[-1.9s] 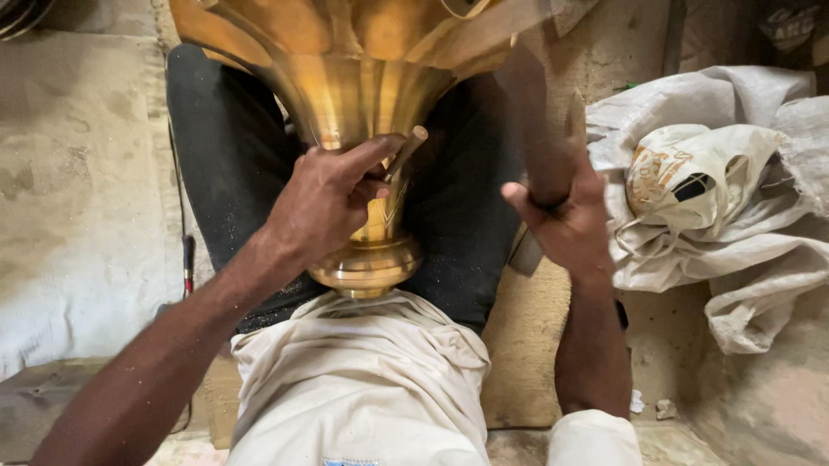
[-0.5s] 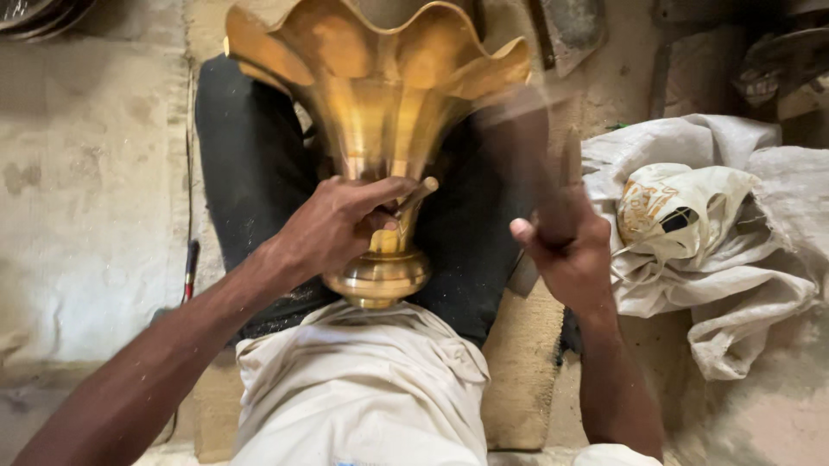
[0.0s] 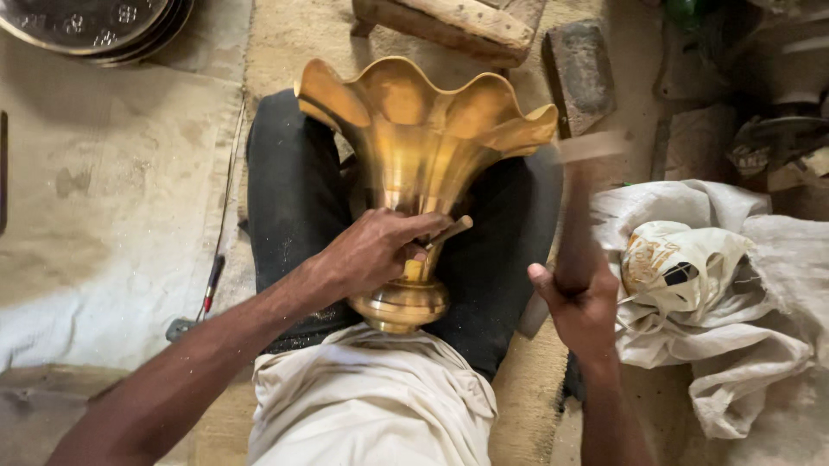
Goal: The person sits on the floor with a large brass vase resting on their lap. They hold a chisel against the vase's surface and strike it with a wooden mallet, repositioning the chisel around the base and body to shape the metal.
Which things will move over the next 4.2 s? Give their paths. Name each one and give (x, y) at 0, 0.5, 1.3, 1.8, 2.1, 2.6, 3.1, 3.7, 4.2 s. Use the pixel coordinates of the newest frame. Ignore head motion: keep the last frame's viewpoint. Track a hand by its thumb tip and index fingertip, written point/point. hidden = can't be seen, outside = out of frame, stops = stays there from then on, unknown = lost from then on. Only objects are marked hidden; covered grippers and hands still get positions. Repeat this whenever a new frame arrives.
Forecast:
small metal chisel: (446, 234) (418, 224) (323, 212) (360, 181) (466, 214) (476, 238) (468, 218) (451, 204) (440, 206)
wooden mallet stick: (579, 214) (530, 219) (595, 92) (610, 157) (594, 218) (564, 268) (523, 220) (603, 165) (544, 180)
left hand: (410, 257)/(449, 220) (418, 247)/(434, 214) (350, 231)/(329, 192) (382, 220)/(374, 180) (436, 226)/(473, 204) (444, 243)/(489, 230) (441, 224)/(478, 206) (420, 228)/(449, 196) (400, 235)/(435, 202)
right hand: (531, 265)/(554, 255) (522, 268)/(545, 252) (534, 137)/(555, 105) (525, 205)/(560, 170) (526, 268)/(563, 251) (518, 300)/(553, 278) (535, 271)/(559, 249) (554, 257)/(550, 222) (548, 249)/(547, 198)

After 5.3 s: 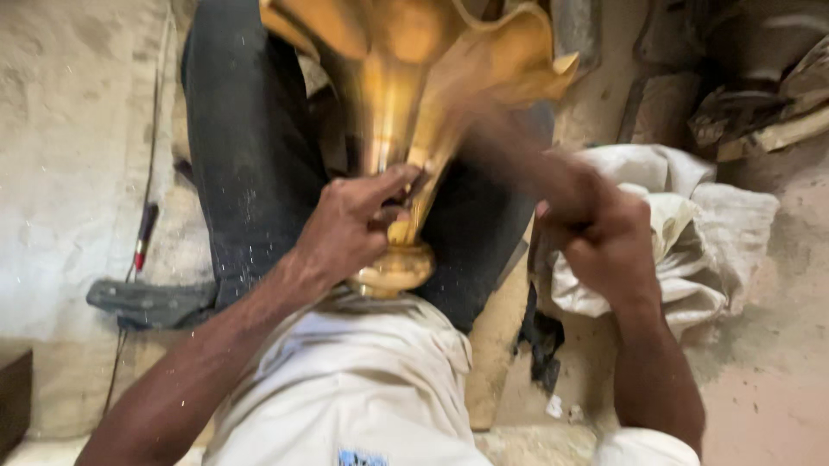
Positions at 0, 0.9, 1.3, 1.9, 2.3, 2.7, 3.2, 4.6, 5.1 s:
small metal chisel: (412, 188) (370, 167) (376, 163) (381, 155) (391, 173) (397, 162) (401, 175) (379, 152) (393, 153)
wooden mallet stick: (525, 162) (437, 118) (455, 66) (459, 116) (461, 139) (464, 144) (478, 157) (458, 79) (509, 78)
left hand: (382, 218)/(418, 172) (381, 176)/(351, 142) (391, 186)/(372, 143) (391, 182)/(380, 135) (400, 187)/(386, 132) (401, 190)/(394, 142) (407, 199)/(404, 149) (391, 175)/(370, 125) (397, 186)/(385, 131)
right hand: (540, 215)/(558, 166) (507, 114)/(503, 73) (535, 118)/(527, 75) (543, 136)/(546, 100) (555, 161)/(553, 130) (553, 197)/(551, 149) (561, 203)/(555, 160) (539, 132)/(541, 92) (553, 155)/(558, 122)

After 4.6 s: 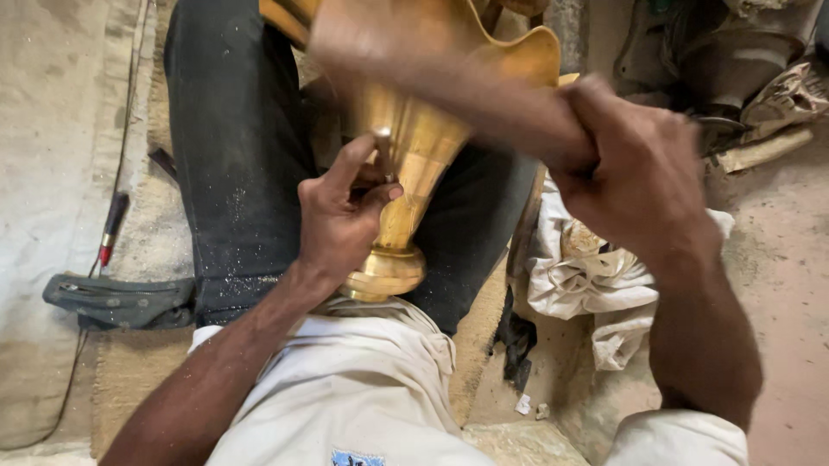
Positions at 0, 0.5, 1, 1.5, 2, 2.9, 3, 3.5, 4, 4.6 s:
small metal chisel: (386, 158) (401, 160) (417, 168) (465, 162) (483, 196) (459, 179) (447, 182) (407, 140) (424, 151) (386, 167)
wooden mallet stick: (473, 93) (517, 94) (499, 141) (550, 176) (534, 201) (616, 151) (507, 175) (504, 180) (567, 128) (506, 135)
left hand: (395, 181)/(380, 131) (402, 193)/(395, 138) (412, 199)/(420, 147) (433, 189)/(479, 151) (450, 201)/(499, 186) (419, 200)/(459, 172) (405, 204)/(463, 164) (401, 168)/(412, 157) (410, 181)/(431, 133) (398, 184)/(378, 139)
right hand: (548, 151)/(554, 113) (554, 172)/(562, 141) (552, 213)/(555, 169) (507, 245)/(536, 230) (506, 247)/(535, 229) (539, 230)/(560, 200) (544, 233)/(563, 198) (550, 233)/(570, 190) (576, 179)/(602, 148) (576, 146)/(570, 106)

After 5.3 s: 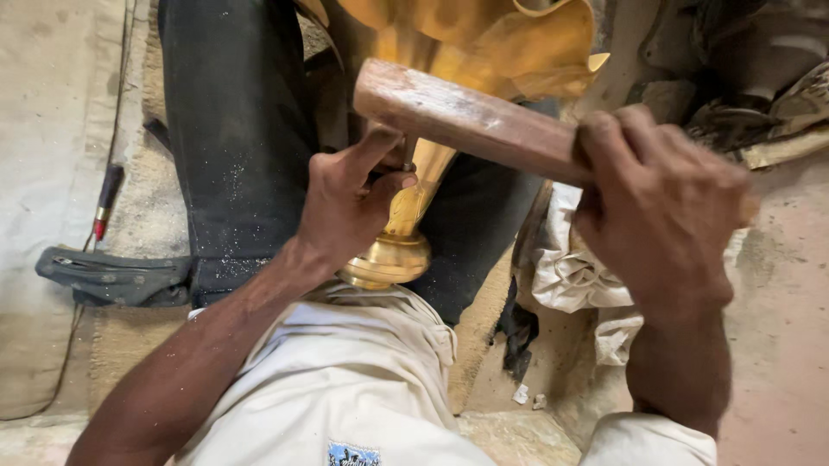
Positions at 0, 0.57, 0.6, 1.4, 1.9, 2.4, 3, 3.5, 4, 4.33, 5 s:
small metal chisel: (408, 151) (472, 149) (473, 149) (479, 167) (489, 169) (485, 170) (433, 110) (447, 125) (416, 135) (429, 132) (472, 141)
wooden mallet stick: (518, 133) (579, 138) (576, 140) (572, 180) (636, 177) (565, 177) (579, 174) (622, 110) (508, 112) (572, 101) (625, 134)
left hand: (418, 170)/(410, 132) (439, 174)/(480, 131) (439, 177)/(481, 132) (444, 182)/(489, 153) (454, 179)/(499, 156) (445, 185)/(493, 158) (431, 136)/(449, 106) (419, 146)/(461, 102) (426, 158)/(419, 112) (426, 165)/(435, 108) (438, 167)/(478, 127)
right hand: (596, 166)/(599, 126) (558, 203)/(595, 191) (556, 205)/(591, 194) (536, 233)/(565, 220) (533, 232)/(567, 218) (539, 236)/(575, 213) (542, 238)/(583, 216) (584, 154)/(616, 119) (592, 147)/(601, 106) (575, 165)/(598, 131) (560, 198)/(583, 179)

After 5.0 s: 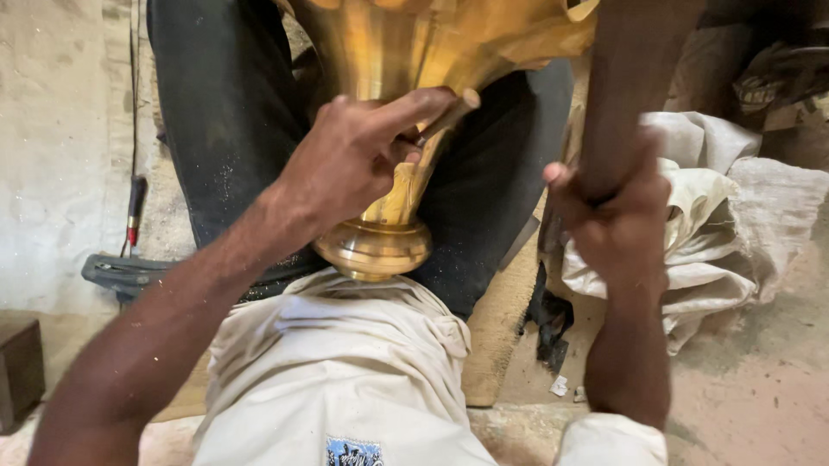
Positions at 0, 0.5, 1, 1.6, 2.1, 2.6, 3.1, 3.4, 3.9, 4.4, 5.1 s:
small metal chisel: (446, 118) (402, 96) (389, 99) (421, 106) (449, 134) (352, 131) (373, 134) (384, 142) (401, 159) (401, 180) (371, 202)
wooden mallet stick: (624, 91) (561, 97) (507, 80) (664, 67) (526, 130) (540, 130) (450, 101) (457, 103) (596, 90) (476, 179) (491, 231)
left hand: (415, 150)/(448, 102) (406, 135)/(406, 58) (404, 136)/(384, 69) (397, 136)/(423, 81) (406, 142)/(454, 116) (359, 173)/(361, 122) (371, 169)/(369, 110) (350, 178)/(381, 118) (351, 182)/(397, 140) (362, 189)/(407, 164) (357, 207)/(395, 196)
right hand: (555, 173)/(580, 148) (560, 172)/(594, 141) (594, 118)/(605, 75) (580, 150)/(616, 117) (553, 210)/(568, 179) (502, 221)/(539, 188) (509, 153)/(520, 99) (496, 161)/(511, 118) (519, 211)/(544, 170) (498, 242)/(532, 208) (498, 260)/(526, 249)

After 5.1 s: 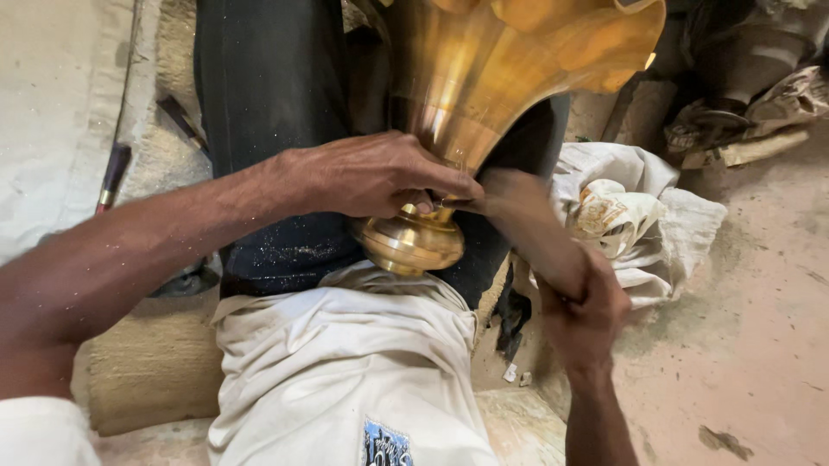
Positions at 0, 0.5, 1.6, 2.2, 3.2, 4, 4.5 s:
small metal chisel: (456, 203) (502, 147) (511, 166) (489, 183) (471, 217) (389, 97) outside
wooden mallet stick: (538, 236) (572, 192) (571, 134) (560, 168) (561, 198) (564, 180) (525, 197)
left hand: (433, 206)/(489, 200) (480, 174)/(516, 129) (489, 189)/(531, 150) (481, 196)/(500, 152) (482, 210)/(482, 182) (418, 127)/(389, 66) outside
right hand: (539, 261)/(574, 253) (529, 247)/(573, 219) (588, 198)/(619, 163) (593, 208)/(611, 165) (604, 228)/(630, 187) (551, 260)/(565, 222) (489, 238)/(481, 212)

